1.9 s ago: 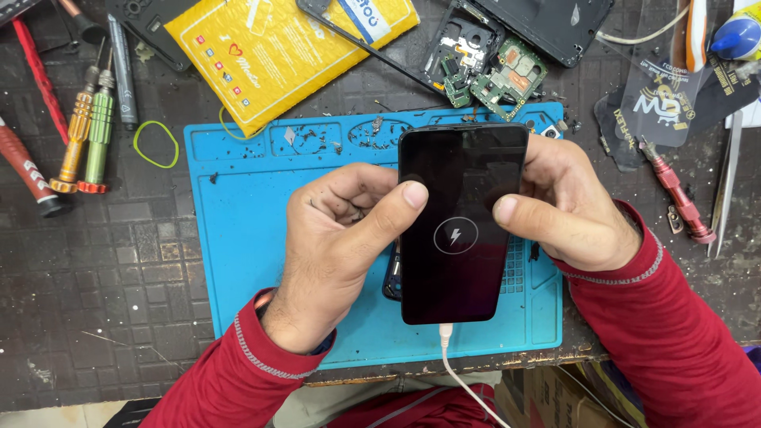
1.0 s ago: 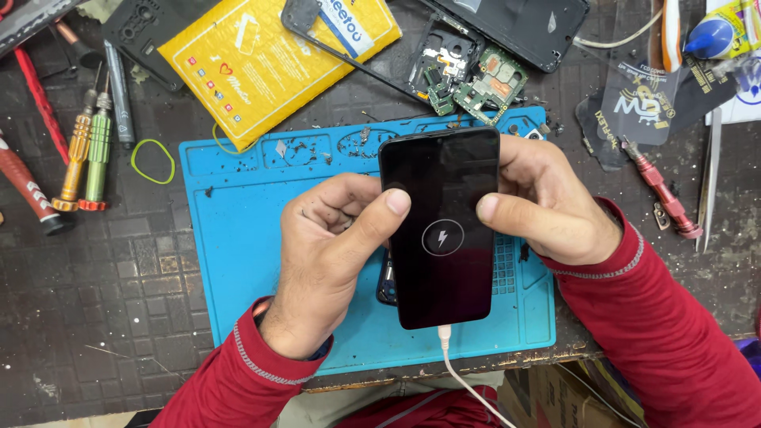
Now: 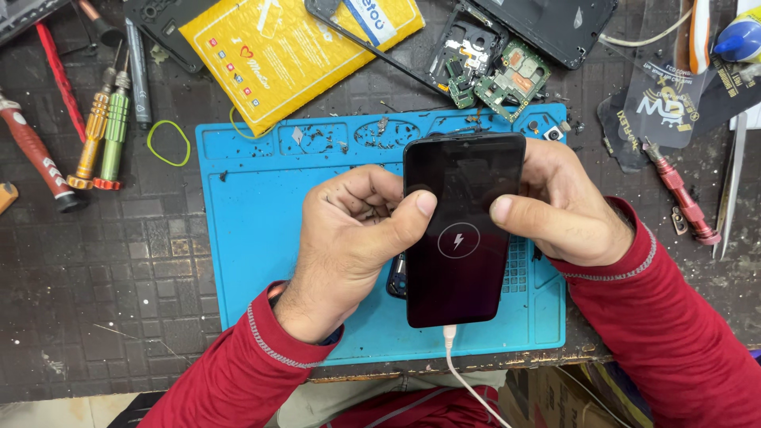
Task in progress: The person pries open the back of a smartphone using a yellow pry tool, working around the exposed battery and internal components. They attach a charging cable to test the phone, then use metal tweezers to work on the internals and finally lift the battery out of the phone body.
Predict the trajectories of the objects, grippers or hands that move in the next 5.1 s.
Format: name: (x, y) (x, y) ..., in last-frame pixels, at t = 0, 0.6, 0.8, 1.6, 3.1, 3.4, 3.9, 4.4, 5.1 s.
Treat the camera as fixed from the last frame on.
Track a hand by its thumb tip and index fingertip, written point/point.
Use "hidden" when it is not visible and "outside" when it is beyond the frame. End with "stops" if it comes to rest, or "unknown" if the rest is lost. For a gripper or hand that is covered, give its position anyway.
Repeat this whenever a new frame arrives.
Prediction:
black smartphone with exposed battery: (460, 231) (460, 232) (460, 233) (463, 234) (475, 231) (476, 230) (474, 231) (472, 233) (452, 227)
left hand: (425, 201)/(414, 210) (426, 204)/(409, 211) (425, 204)/(413, 210) (427, 206)/(412, 212) (431, 197)/(428, 204) (432, 198)/(432, 205) (432, 200)/(429, 206) (425, 193)/(428, 200) (412, 186)/(443, 168)
right hand: (499, 211)/(456, 171) (498, 212)/(454, 170) (499, 213)/(455, 173) (506, 216)/(457, 173) (523, 220)/(473, 166) (524, 218)/(475, 169) (523, 220)/(471, 163) (524, 222)/(476, 168) (521, 240)/(473, 174)

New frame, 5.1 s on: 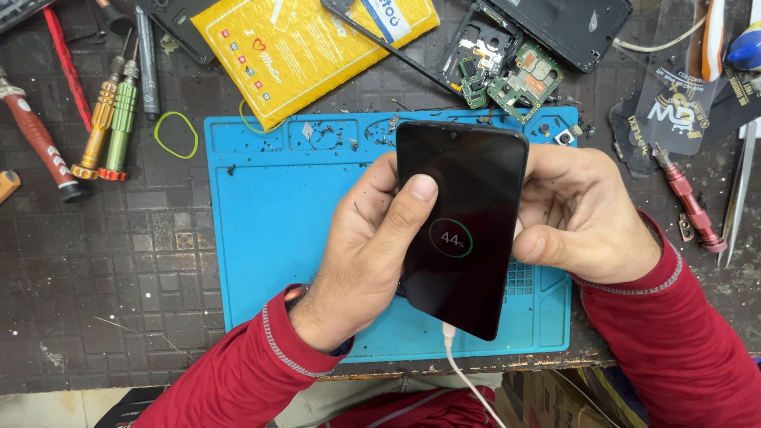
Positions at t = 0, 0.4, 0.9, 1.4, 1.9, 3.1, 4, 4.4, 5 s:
black smartphone with exposed battery: (459, 228) (446, 222) (436, 191) (426, 175) (433, 191) (424, 205) (377, 242) (407, 238) (436, 268)
white charging cable: (465, 379) (465, 379) (465, 379) (518, 316) (521, 327) (505, 338) (684, 301) stops
metal tweezers: (738, 194) (738, 194) (738, 194) (738, 194) (738, 194) (738, 194) (738, 194) (692, 167) (615, 122)
left hand: (421, 185)/(451, 169) (404, 181)/(442, 152) (381, 171)/(416, 132) (359, 161)/(407, 132) (363, 165)/(414, 139) (361, 175)/(393, 138) (351, 170)/(418, 172) (364, 166)/(464, 146) (395, 177)/(499, 185)
right hand: (529, 242)/(480, 175) (541, 222)/(513, 202) (578, 174)/(570, 163) (483, 292)/(513, 279) (500, 282)/(519, 292) (486, 292)/(500, 295) (726, 206)/(742, 194) (740, 209)/outside (570, 138)/(593, 127)

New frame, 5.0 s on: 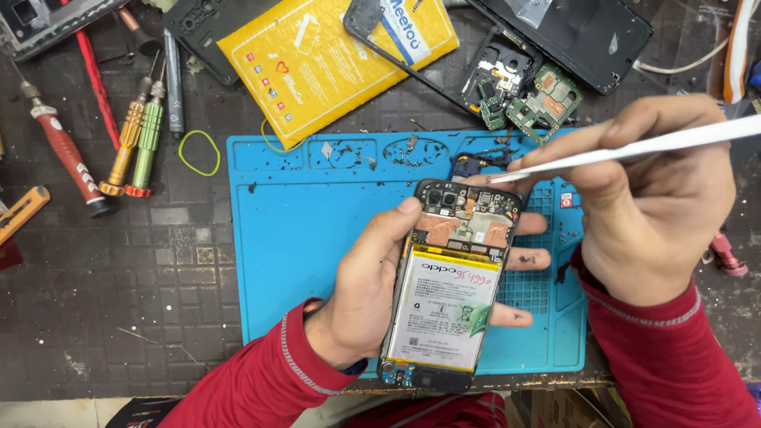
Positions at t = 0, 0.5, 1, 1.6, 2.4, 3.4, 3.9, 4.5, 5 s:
black smartphone with exposed battery: (451, 285) (448, 288) (450, 295) (451, 295) (458, 300) stops
metal tweezers: (636, 149) (627, 175) (614, 165) (609, 156) (628, 234) (618, 226) (607, 202) (607, 221) (608, 194)
left hand: (411, 195)/(515, 202) (406, 198)/(517, 211) (409, 196)/(513, 208) (410, 197)/(514, 216) (440, 225)/(526, 253) (432, 211)/(519, 244) (434, 213)/(523, 274) (429, 201)/(524, 250) (432, 205)/(522, 272)
right hand: (589, 162)/(612, 149) (567, 193)/(608, 167) (575, 190)/(597, 164) (581, 181)/(594, 162) (609, 244)/(636, 214) (584, 233)/(612, 191) (584, 217)/(615, 187) (578, 227)/(573, 203) (583, 205)/(608, 183)

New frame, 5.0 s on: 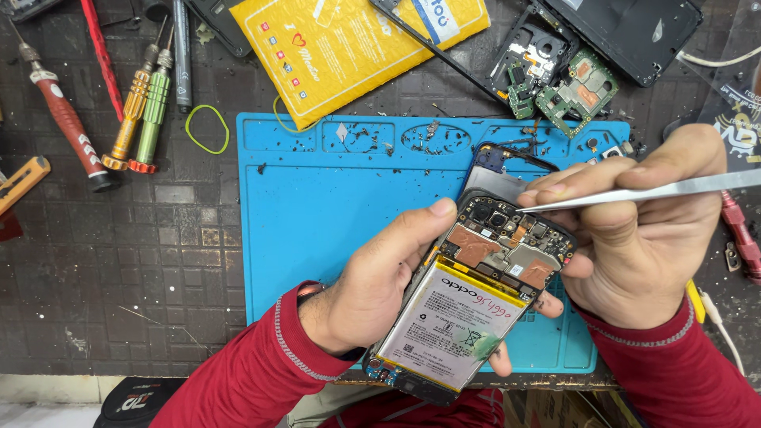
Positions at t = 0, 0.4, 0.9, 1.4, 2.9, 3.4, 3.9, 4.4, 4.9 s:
black smartphone with exposed battery: (470, 296) (468, 293) (468, 302) (463, 295) (463, 294) (463, 295) (466, 297) (465, 274) (467, 277)
metal tweezers: (642, 194) (644, 209) (651, 211) (647, 221) (616, 276) (609, 258) (610, 264) (664, 191) (689, 201)
left hand: (447, 196)/(537, 270) (455, 201)/(541, 254) (460, 218)/(533, 285) (456, 225)/(541, 245) (448, 209)/(535, 250) (445, 207)/(530, 252) (456, 209)/(533, 261) (428, 193)/(530, 191) (433, 198)/(531, 195)
right hand: (609, 204)/(636, 182) (621, 215)/(651, 189) (639, 216)/(655, 192) (635, 229)/(648, 200) (529, 259)/(600, 242) (534, 253)/(592, 231) (539, 270)/(604, 236) (651, 223)/(687, 191) (682, 188)/(685, 161)

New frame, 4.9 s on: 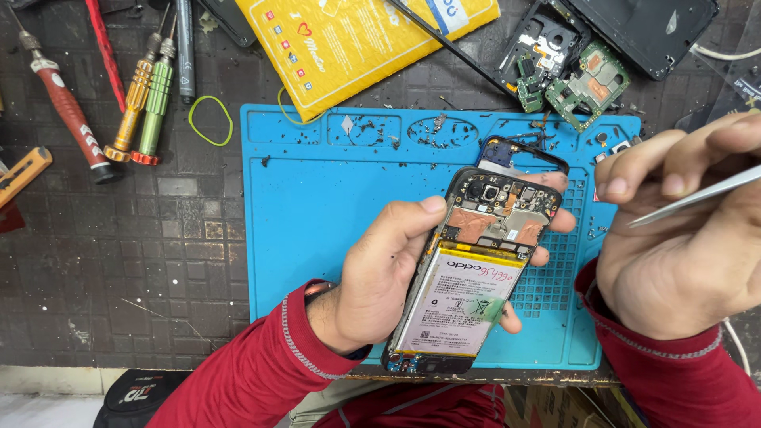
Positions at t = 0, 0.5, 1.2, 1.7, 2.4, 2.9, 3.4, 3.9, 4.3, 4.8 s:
black smartphone with exposed battery: (472, 272) (477, 262) (476, 275) (473, 286) (470, 290) (474, 301) (481, 307) (466, 308) (462, 322) (459, 329)
metal tweezers: (698, 197) (748, 175) (672, 186) stops
yellow utility knife (pry tool): (701, 301) (701, 301) (718, 252) (752, 165) hidden (679, 160) (627, 156) hidden hidden hidden
left hand: (439, 192)/(538, 190) (441, 188)/(522, 178) (478, 236)/(525, 184) (493, 258)/(549, 208) (492, 261)/(537, 211) (496, 276)/(543, 251) (500, 292)/(548, 268) (489, 287)/(537, 258) (488, 300)/(533, 251) (493, 296)/(529, 235)
right hand: (693, 184)/(696, 157) outside (704, 290)/(711, 291) (728, 184)/(723, 168) (650, 226)/(671, 200) (645, 186)/(668, 176) (605, 172)/(593, 154) (684, 231)/(677, 189) (642, 228)/(653, 204) (632, 233)/(650, 218)

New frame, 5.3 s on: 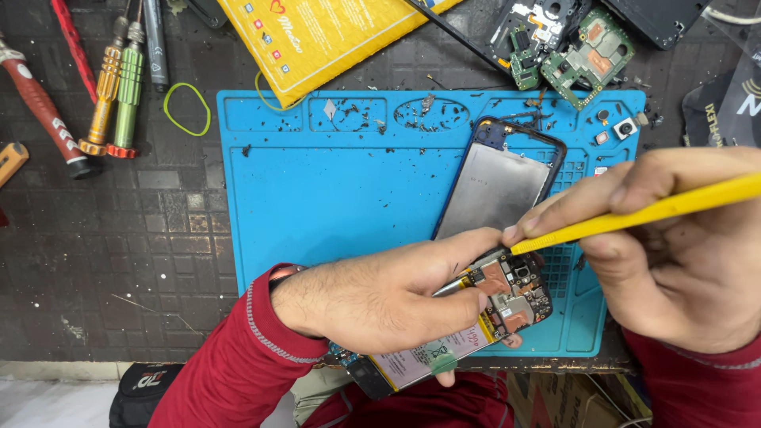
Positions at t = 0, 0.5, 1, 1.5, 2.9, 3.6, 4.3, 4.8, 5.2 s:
black smartphone with exposed battery: (442, 321) (441, 318) (446, 319) (434, 305) (435, 299) (456, 232) (452, 248) stops
yellow utility knife (pry tool): (639, 215) (640, 233) (640, 237) (647, 203) (633, 126) (725, 142) (707, 139) (704, 152) (707, 153)
left hand: (495, 300)/(523, 293) (483, 305)/(521, 287) (481, 300)/(530, 251) (475, 281)/(513, 268) (467, 294)/(522, 242) (418, 166)/(523, 173) (378, 143)/(502, 181) (392, 158)/(507, 188) (382, 159)/(494, 183)
right hand: (599, 228)/(643, 193) (598, 236)/(630, 203) (636, 239)/(650, 222) (590, 212)/(642, 180) (571, 169)/(614, 117) outside/(710, 145) (718, 161)/(724, 113) (699, 176)/(723, 129) (689, 184)/(725, 141)

